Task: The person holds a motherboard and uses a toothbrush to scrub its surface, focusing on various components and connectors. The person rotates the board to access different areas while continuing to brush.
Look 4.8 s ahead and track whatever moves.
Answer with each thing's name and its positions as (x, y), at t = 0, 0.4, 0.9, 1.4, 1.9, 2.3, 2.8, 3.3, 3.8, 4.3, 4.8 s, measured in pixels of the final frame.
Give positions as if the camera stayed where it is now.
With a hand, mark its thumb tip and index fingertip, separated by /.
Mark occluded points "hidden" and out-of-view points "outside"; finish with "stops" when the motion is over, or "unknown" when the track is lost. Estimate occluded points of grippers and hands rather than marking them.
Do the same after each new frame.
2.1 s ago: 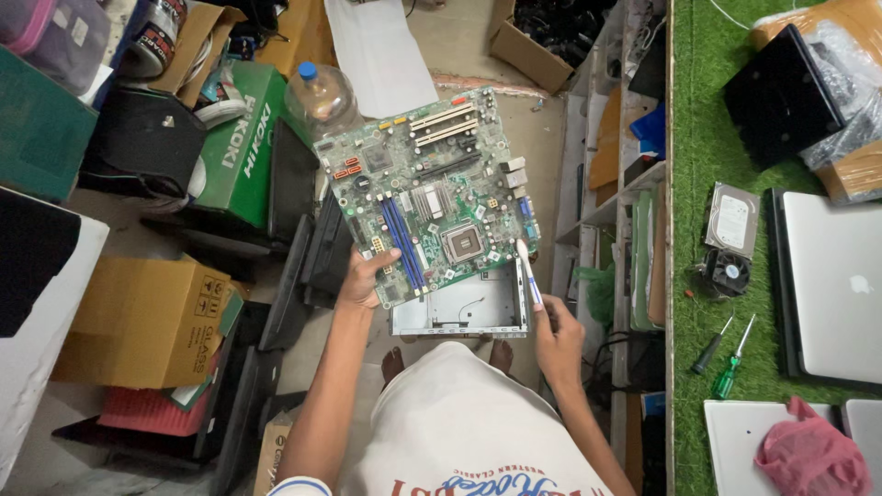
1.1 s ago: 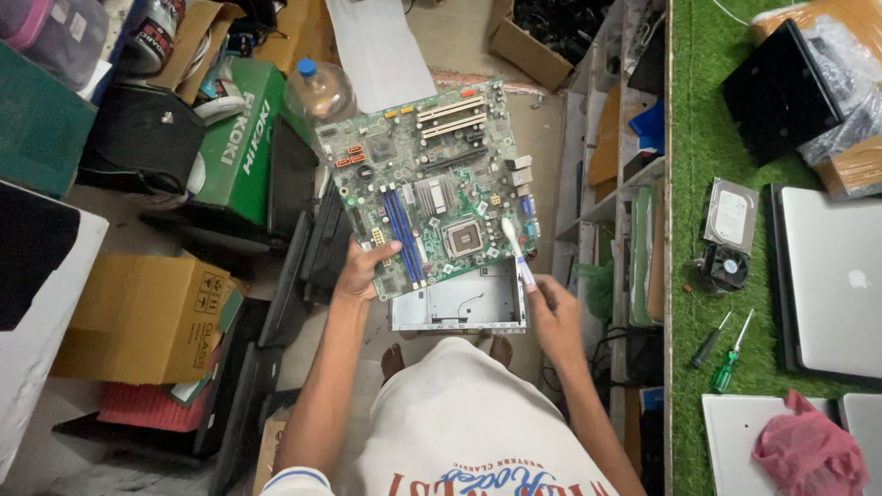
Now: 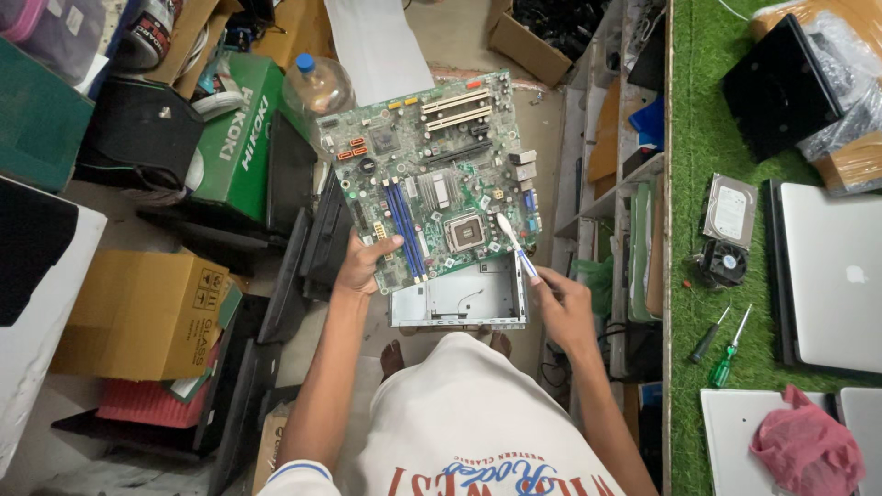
white and blue toothbrush: (521, 252) (522, 254) (525, 254) (529, 256) (563, 232) (551, 218) (546, 222) (541, 220) (556, 220) (556, 223) (540, 213)
right hand: (533, 278)/(530, 266) (537, 280)/(534, 267) (541, 278)/(537, 266) (547, 276)/(544, 263) (593, 240)/(589, 241) (577, 218)/(577, 217) (569, 224)/(571, 222) (566, 217)/(574, 219) (577, 217)/(581, 211) (575, 223)/(583, 227) (561, 216)/(567, 220)

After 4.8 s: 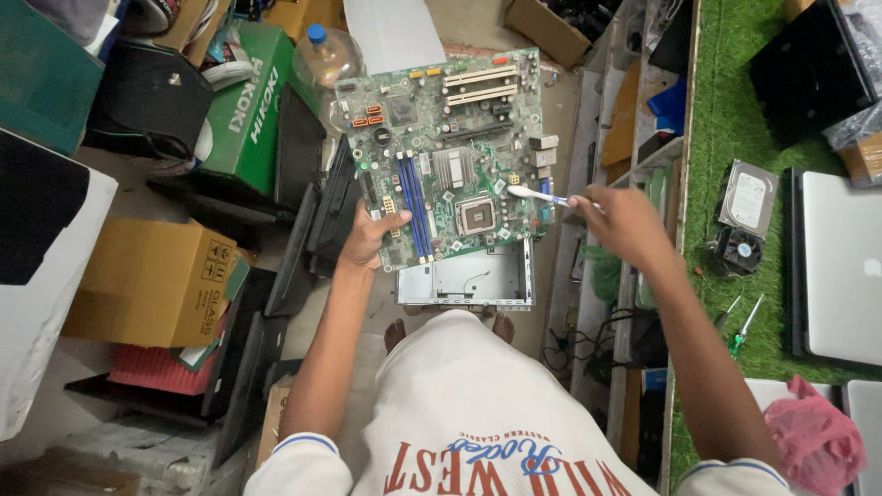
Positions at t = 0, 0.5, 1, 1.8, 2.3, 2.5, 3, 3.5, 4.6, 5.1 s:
green computer motherboard: (444, 157) (428, 141) (423, 135) (429, 135) (427, 131) (420, 129) (424, 129) (426, 132) (413, 128) (411, 127)
white and blue toothbrush: (553, 198) (530, 210) (513, 215) (516, 213) (513, 212) (507, 209) (510, 205) (516, 199) (510, 203) (501, 224)
left hand: (409, 216)/(406, 187) (405, 207)/(399, 178) (404, 203)/(395, 174) (408, 202)/(401, 176) (408, 200)/(396, 169) (402, 198)/(391, 167) (403, 198)/(394, 167) (406, 199)/(394, 166) (397, 199)/(383, 165) (396, 198)/(383, 165)
right hand: (575, 202)/(581, 207) (534, 237)/(526, 252) (512, 236)/(504, 246) (511, 236)/(503, 246) (509, 234)/(501, 244) (499, 235)/(494, 244) (502, 232)/(498, 241) (506, 225)/(502, 234) (510, 226)/(494, 236) (499, 243)/(489, 253)

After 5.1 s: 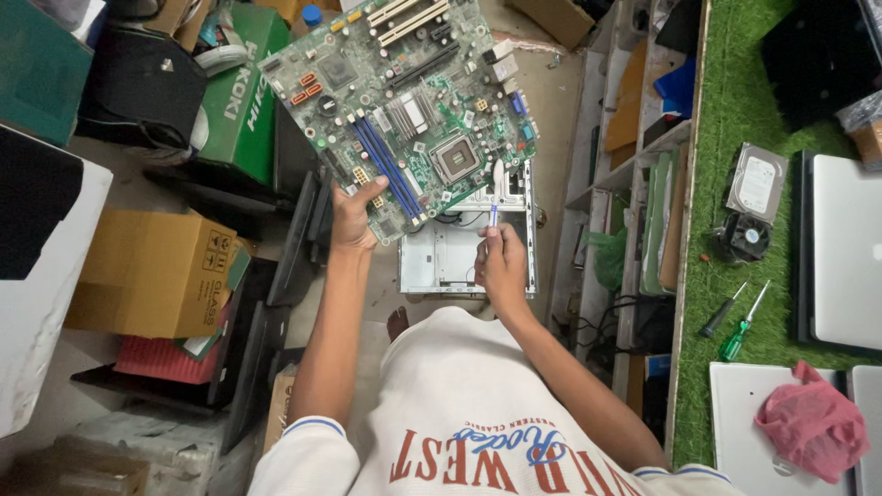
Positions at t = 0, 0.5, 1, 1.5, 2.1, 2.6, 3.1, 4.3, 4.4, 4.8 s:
green computer motherboard: (400, 107) (406, 110) (409, 114) (407, 112) (405, 113) (407, 116) (405, 115) (408, 120) (409, 121) (417, 124)
white and blue toothbrush: (495, 207) (497, 190) (508, 169) (506, 189) (542, 220) (545, 190) (542, 188) (549, 194) (539, 200) (538, 187)
right hand: (492, 226)/(482, 237) (490, 213)/(483, 222) (501, 195)/(492, 204) (505, 212)/(495, 223) (546, 240)/(536, 250) (564, 205)/(555, 210) (556, 206)/(550, 213) (567, 211)/(562, 219) (550, 223)/(545, 228) (559, 200)/(553, 205)

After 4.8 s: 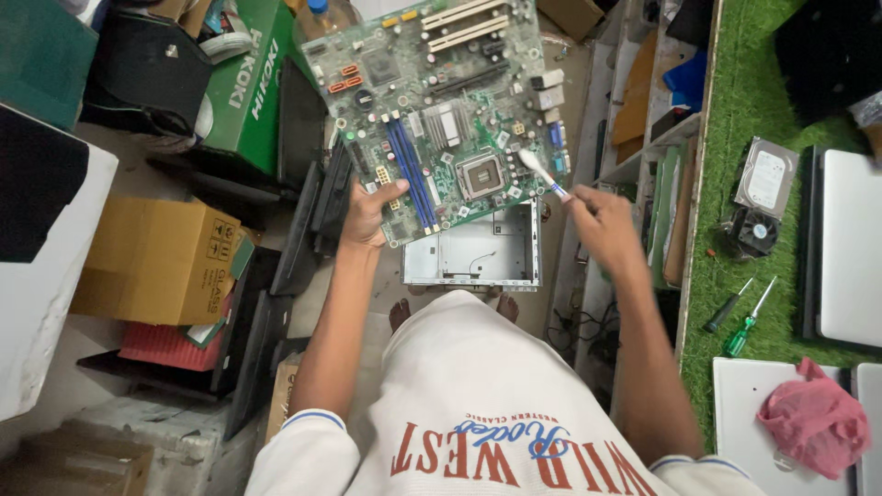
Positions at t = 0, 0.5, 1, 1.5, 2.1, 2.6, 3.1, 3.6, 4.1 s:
green computer motherboard: (436, 117) (423, 111) (431, 114) (425, 110) (425, 113) (417, 103) (425, 111) stops
white and blue toothbrush: (554, 183) (562, 194) (530, 174) (511, 196) (510, 195) (515, 180) (576, 189) (585, 181) (579, 181)
right hand: (575, 197)/(568, 202) (560, 220)/(554, 227) (514, 200)/(509, 203) (500, 217)/(493, 220) (499, 209)/(494, 215) (505, 212)/(496, 215) (588, 200)/(590, 204) (595, 188)/(599, 184) (590, 187)/(597, 181)

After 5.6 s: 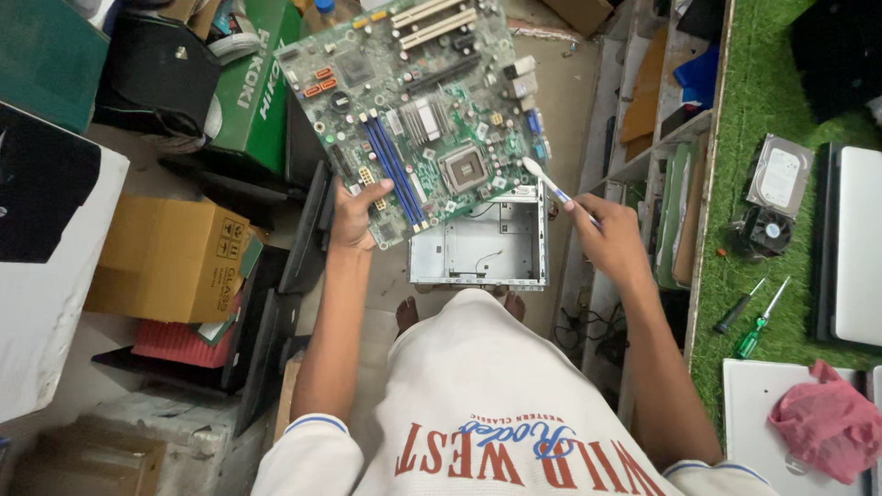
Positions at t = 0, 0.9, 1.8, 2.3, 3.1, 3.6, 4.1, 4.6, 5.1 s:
white and blue toothbrush: (557, 190) (532, 164) (529, 178) (529, 167) (534, 165) (558, 154) (574, 127) (553, 121) (569, 137)
right hand: (573, 207)/(572, 204) (542, 189)/(540, 192) (538, 201)/(535, 200) (541, 191)/(539, 193) (543, 187)/(537, 190) (560, 185)/(545, 194) (575, 151)/(563, 162) (561, 152)/(551, 164) (568, 164)/(559, 177)

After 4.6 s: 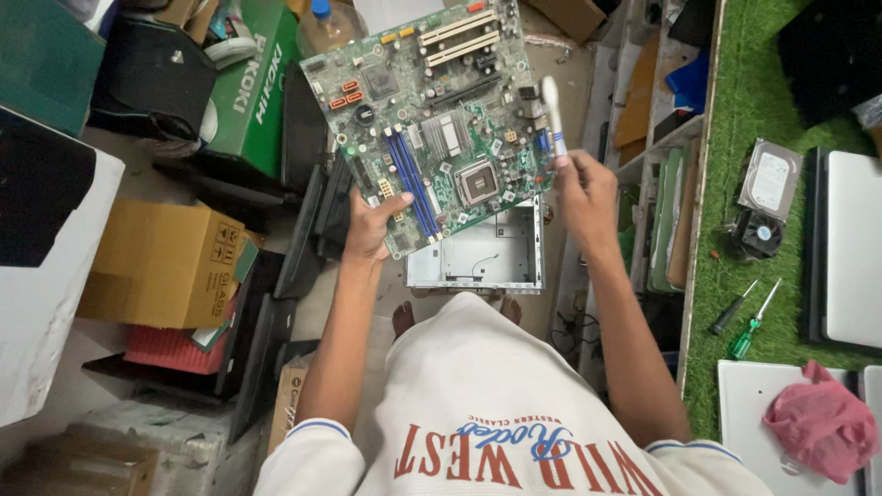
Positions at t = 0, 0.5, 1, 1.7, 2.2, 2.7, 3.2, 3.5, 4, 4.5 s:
green computer motherboard: (430, 130) (427, 129) (424, 130) (423, 125) (418, 122) (418, 124) (413, 118) (417, 122) (423, 125) (425, 126)
white and blue toothbrush: (557, 130) (572, 145) (563, 167) (544, 184) (538, 190) (533, 196) (546, 185) (547, 182) (535, 188) (552, 172)
left hand: (410, 197)/(403, 167) (406, 196)/(399, 167) (406, 195)/(398, 168) (406, 195)/(396, 164) stops
right hand: (565, 161)/(554, 172) (572, 172)/(563, 184) (570, 190)/(565, 196) (552, 207)/(551, 212) (539, 213)/(530, 225) (535, 215)/(532, 226) (545, 214)/(536, 225) (552, 210)/(545, 219) (549, 212)/(542, 221) (564, 202)/(561, 209)

